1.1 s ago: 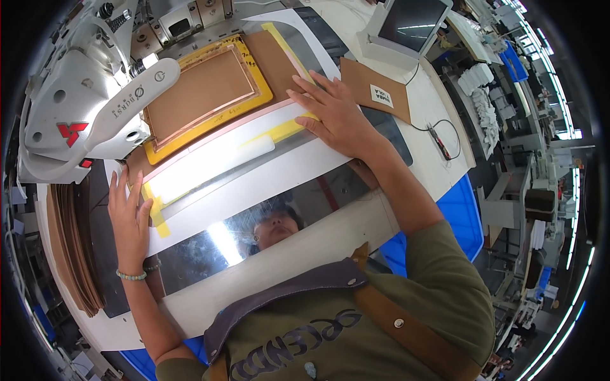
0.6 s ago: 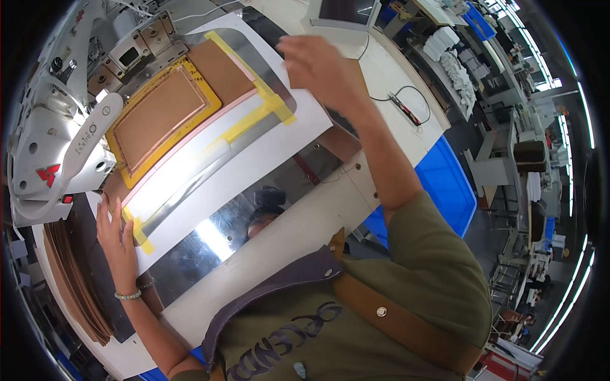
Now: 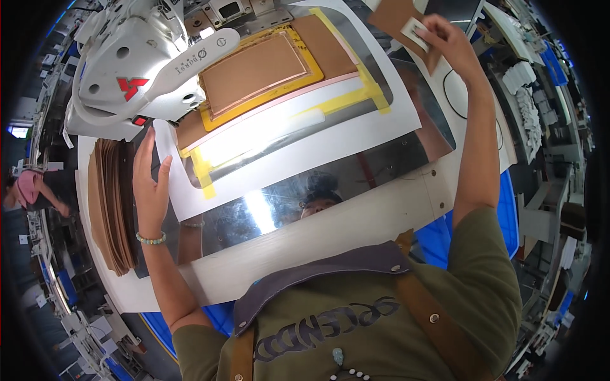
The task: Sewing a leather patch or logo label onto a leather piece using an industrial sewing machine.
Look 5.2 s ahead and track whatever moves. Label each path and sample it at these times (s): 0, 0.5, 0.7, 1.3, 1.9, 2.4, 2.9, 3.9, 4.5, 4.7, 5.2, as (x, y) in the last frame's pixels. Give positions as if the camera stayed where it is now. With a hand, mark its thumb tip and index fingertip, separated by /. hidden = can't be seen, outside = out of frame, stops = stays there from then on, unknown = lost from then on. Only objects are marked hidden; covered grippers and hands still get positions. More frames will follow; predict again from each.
brown leather patch with white logo label: (408, 30) (241, 77) (238, 82) (237, 86) (245, 72) (246, 66) (248, 66) (254, 100) (265, 118) stops
left hand: (167, 157)/(155, 132) (182, 124)/(180, 115) (184, 117)/(182, 110) (200, 104)/(203, 83) (183, 120)/(183, 108) (191, 113)/(191, 95) (190, 112)/(190, 95) (179, 127)/(180, 117) (195, 167)/(199, 151) (219, 159)/(224, 137) (237, 142)/(236, 117)
right hand: (415, 33)/(417, 32) (243, 67)/(238, 71) (244, 70)/(236, 75) (236, 89)/(224, 93) (238, 107)/(214, 116) (240, 105)/(216, 115) (237, 102)/(216, 112) (232, 103)/(216, 107) (259, 103)/(247, 104) (313, 87)/(301, 82) (312, 96)/(297, 84)

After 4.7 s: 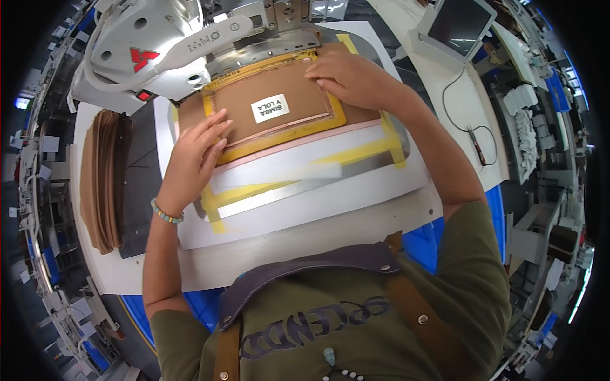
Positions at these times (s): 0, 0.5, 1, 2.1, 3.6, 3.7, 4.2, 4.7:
brown leather patch with white logo label: (270, 104) (269, 103) (268, 104) (241, 110) (188, 136) (189, 134) (187, 133) (185, 127)
left hand: (219, 142)/(227, 122) (238, 129)/(241, 104) (242, 128)/(240, 101) (253, 131)/(248, 102) (191, 160)/(198, 143) (199, 160)/(207, 141) (209, 158)/(220, 140) (206, 145)/(222, 130)
right hand: (320, 84)/(309, 77) (318, 92)/(305, 79) (318, 90)/(304, 74) (285, 100)/(274, 84) (248, 113)/(227, 104) (240, 114)/(219, 107) (241, 143)/(227, 136) (238, 144)/(230, 135)

